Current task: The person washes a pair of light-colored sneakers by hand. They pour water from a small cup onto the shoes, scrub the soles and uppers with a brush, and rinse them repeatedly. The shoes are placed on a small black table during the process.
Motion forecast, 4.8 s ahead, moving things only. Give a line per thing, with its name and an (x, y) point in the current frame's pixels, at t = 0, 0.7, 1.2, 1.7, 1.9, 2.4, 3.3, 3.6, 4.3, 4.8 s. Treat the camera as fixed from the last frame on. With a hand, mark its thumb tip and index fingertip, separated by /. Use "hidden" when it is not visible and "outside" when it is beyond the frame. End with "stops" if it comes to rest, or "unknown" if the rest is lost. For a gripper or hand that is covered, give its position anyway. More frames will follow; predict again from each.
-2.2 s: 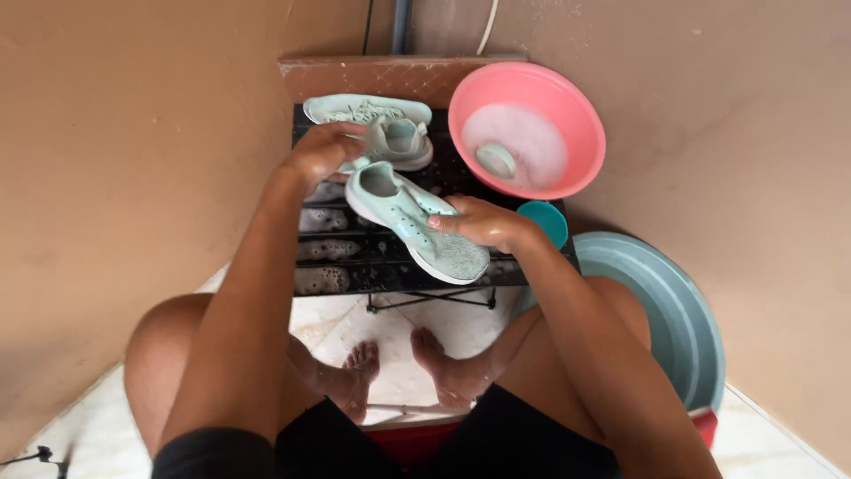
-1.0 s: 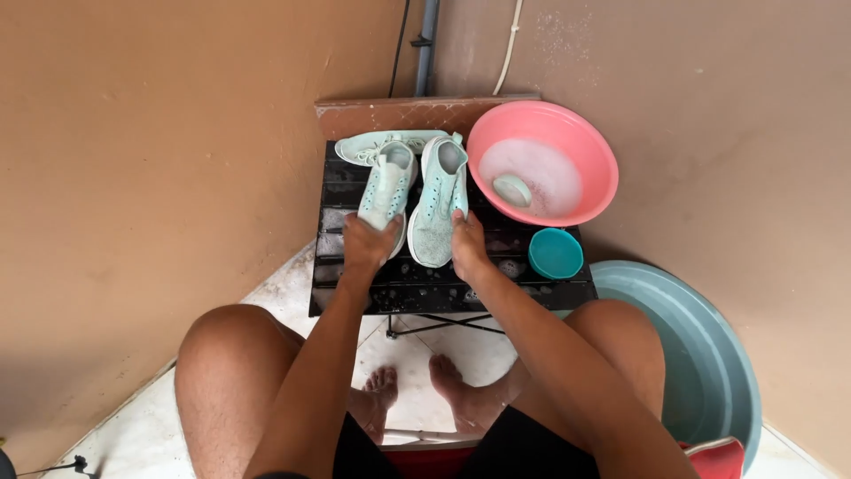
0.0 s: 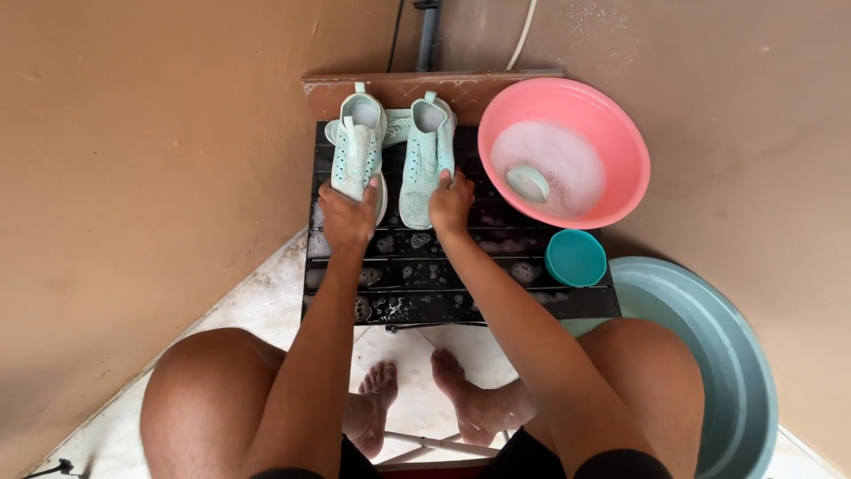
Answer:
mint green sneaker: (358, 157) (319, 116) (320, 105) (340, 131) (398, 174) (423, 253) (431, 275) (432, 272) (416, 270) (410, 275)
small teal cup: (576, 258) (576, 258) (576, 258) (576, 258) (576, 258) (576, 258) (560, 251) (540, 258) (514, 231) (506, 244)
left hand: (376, 181)/(332, 186) (343, 133)/(337, 160) (351, 120)/(335, 144) (371, 144)/(325, 162) (430, 200)/(399, 193) (452, 216)/(406, 203) (487, 295)/(484, 229) (489, 288)/(475, 244) (463, 269)/(463, 244) (450, 231)/(458, 226)
right hand: (447, 170)/(451, 170) (454, 177)/(455, 164) (457, 178)/(461, 165) (421, 165)/(425, 161) (408, 148)/(415, 154) (421, 238)/(428, 217) (569, 246)/(557, 228) (555, 250)/(534, 246) (542, 229)/(519, 204) (536, 236)/(522, 207)

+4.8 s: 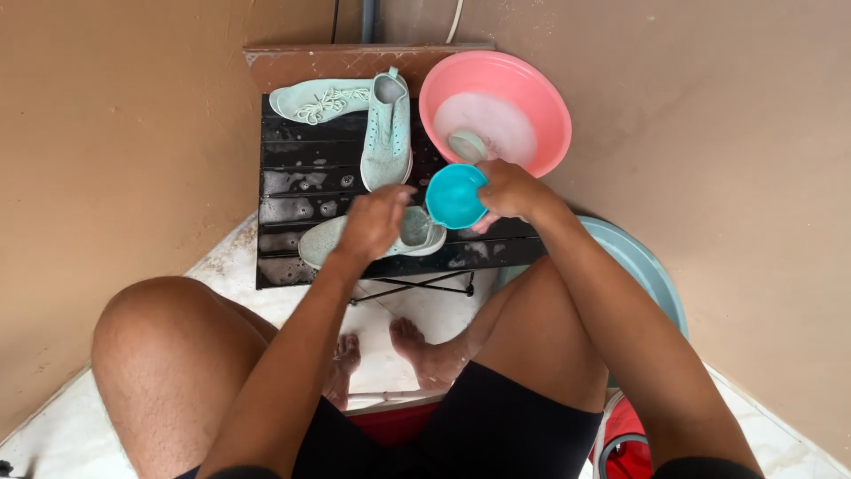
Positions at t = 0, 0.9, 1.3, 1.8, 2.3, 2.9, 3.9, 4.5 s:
small teal cup: (457, 197) (376, 202) (432, 198) (437, 201) (426, 198) (449, 188) (528, 293) (583, 241)
left hand: (407, 194)/(414, 191) (376, 238)/(376, 222) (408, 261)/(399, 218) (424, 253)/(425, 227) (426, 231)/(416, 223) (441, 268)/(437, 207) (549, 258)/(550, 238) (545, 243)/(548, 228)
right hand: (484, 192)/(471, 170) (398, 194)/(383, 176) (453, 187)/(432, 161) (462, 191)/(433, 167) (453, 201)/(417, 159) (470, 188)/(456, 158) (533, 303)/(543, 288) (597, 249)/(592, 242)

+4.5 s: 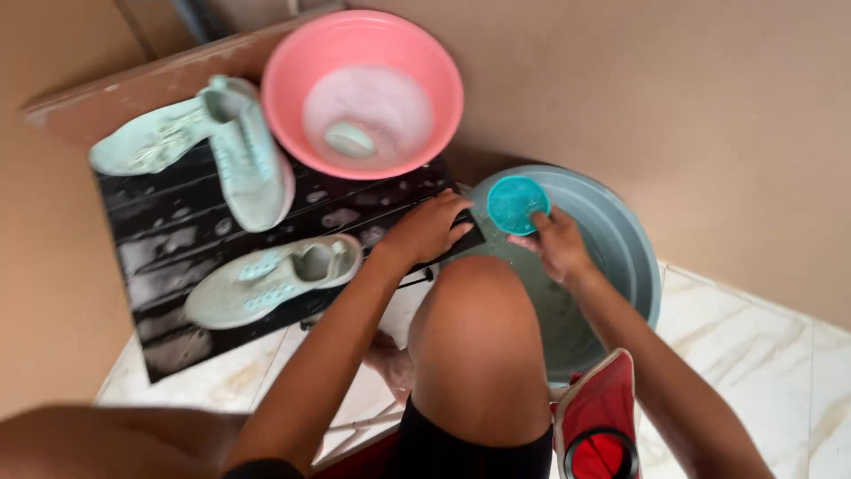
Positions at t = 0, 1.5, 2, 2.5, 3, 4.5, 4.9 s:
mint green sneaker: (271, 282) (199, 269) (196, 262) (201, 248) (223, 246) (257, 269) (232, 282)
small teal cup: (517, 205) (190, 158) (179, 147) (211, 171) (147, 143) (288, 273) (319, 232)
left hand: (471, 225)/(473, 204) (192, 224)/(164, 168) (188, 202)/(186, 183) (140, 180)/(150, 166) (185, 209)/(175, 160) (132, 270)/(156, 250) (266, 232)/(225, 196)
right hand: (533, 210)/(530, 201) (206, 152)/(224, 125) (200, 141)/(207, 109) (230, 165)/(241, 131) (164, 131)/(174, 96) (282, 264)/(294, 235) (312, 214)/(334, 201)

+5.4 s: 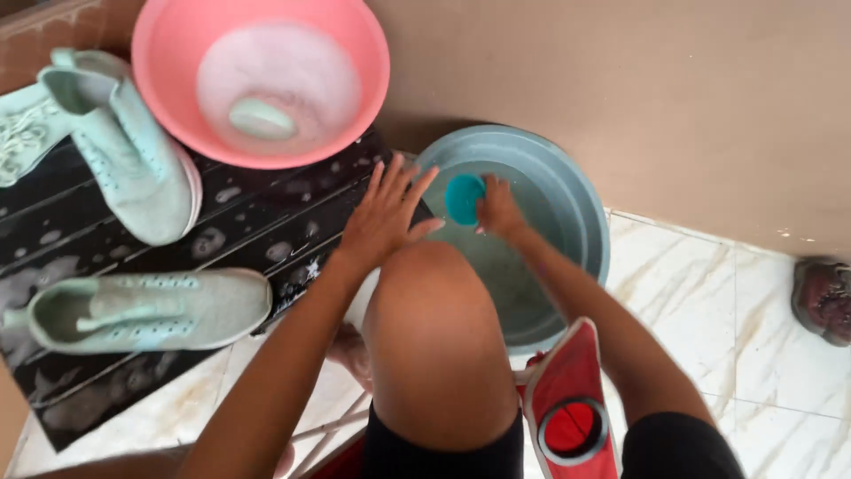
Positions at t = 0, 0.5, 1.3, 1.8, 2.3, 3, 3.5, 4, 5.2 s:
mint green sneaker: (126, 149) (126, 149) (126, 149) (126, 149) (126, 149) (61, 144) (7, 205) outside outside
small teal cup: (465, 200) (438, 226) (392, 189) (344, 211) (307, 229) stops
left hand: (441, 223)/(435, 168) (437, 222)/(428, 191) (373, 160)/(373, 146) (325, 194)/(325, 178) (223, 181)/(96, 137) (143, 231)/outside (38, 254)/(19, 143) (35, 251)/outside (248, 261)/(220, 223)
right hand: (482, 199)/(485, 178) (446, 235)/(447, 236) (413, 176)/(404, 168) (366, 185)/(373, 180) (185, 155)/(220, 150) (112, 61)/(115, 56) (97, 134)/(131, 123) (121, 172)/(123, 104) (247, 122)/(249, 87)

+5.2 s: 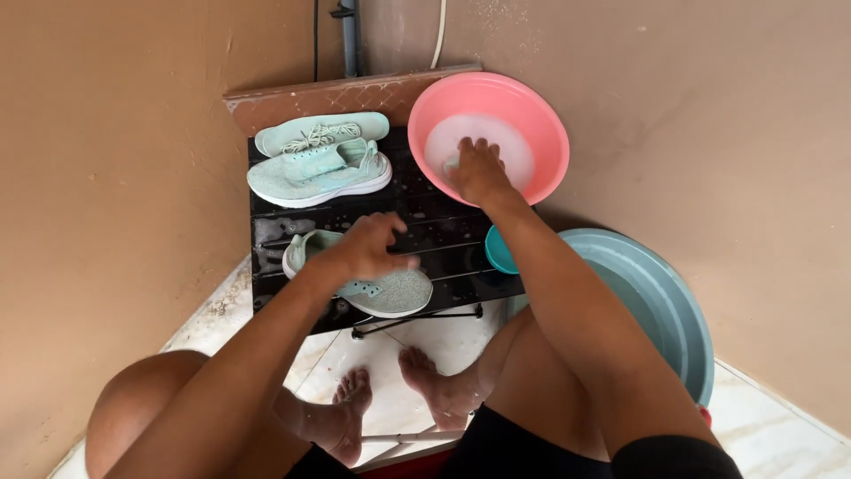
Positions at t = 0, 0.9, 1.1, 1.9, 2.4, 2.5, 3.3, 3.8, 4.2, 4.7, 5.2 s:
mint green sneaker: (359, 275) (352, 271) (370, 226) (354, 215) (345, 234) (350, 242) (367, 234) (380, 216) (383, 211) (351, 236) (351, 261)
pale green scrub brush: (456, 168) (448, 173) (442, 142) (447, 154) (453, 168) (459, 175) (455, 177) (447, 165) (440, 154) (430, 140) (385, 204)
left hand: (415, 264)/(401, 232) (394, 326)/(412, 265) (414, 267)/(426, 199) (326, 161)/(352, 152) (297, 213)/(294, 222) (299, 232)/(290, 238) (408, 241)/(374, 183) (393, 205)/(381, 156) (403, 231)/(387, 137) (346, 170)/(368, 167) (280, 178)/(351, 177)
right hand: (450, 171)/(460, 149) (443, 163)/(452, 168) (447, 113)/(448, 141) (435, 144)/(455, 146) (441, 155)/(462, 157) (449, 162)/(471, 163) (451, 168)/(462, 165) (451, 178)/(464, 172) (448, 173)/(461, 167) (424, 128)/(438, 135) (386, 179)/(394, 204)

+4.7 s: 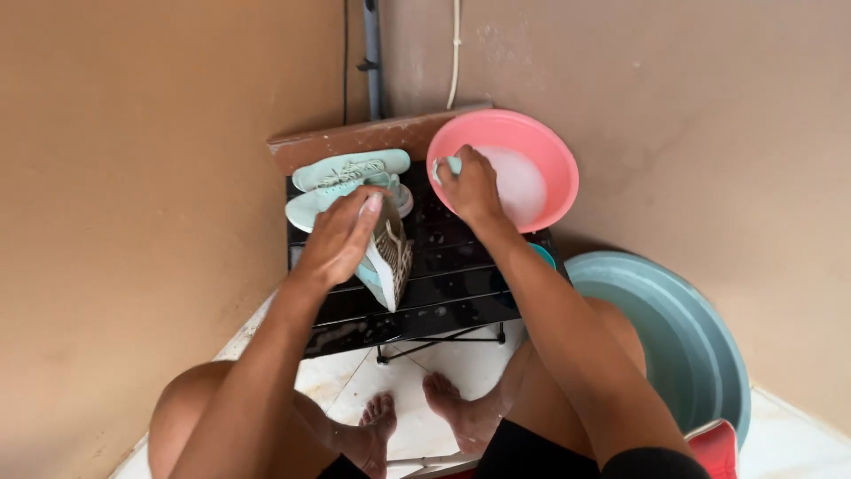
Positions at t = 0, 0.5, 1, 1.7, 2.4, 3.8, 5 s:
mint green sneaker: (380, 250) (381, 270) (382, 270) (377, 252) (383, 248) (387, 243) (391, 268)
pale green scrub brush: (448, 169) (410, 222) (399, 243) (390, 253) (411, 239) (421, 236) (406, 240)
left hand: (376, 194)/(394, 193) (321, 202)/(379, 201) (326, 189)/(386, 201) (328, 193)/(378, 192) (339, 202)/(380, 195) (348, 199)/(381, 197) (360, 193)/(396, 202)
right hand: (443, 159)/(456, 165) (409, 202)/(417, 225) (386, 236)/(408, 246) (378, 251)/(398, 261) (412, 220)/(426, 242) (428, 212)/(431, 244) (394, 232)/(402, 256)

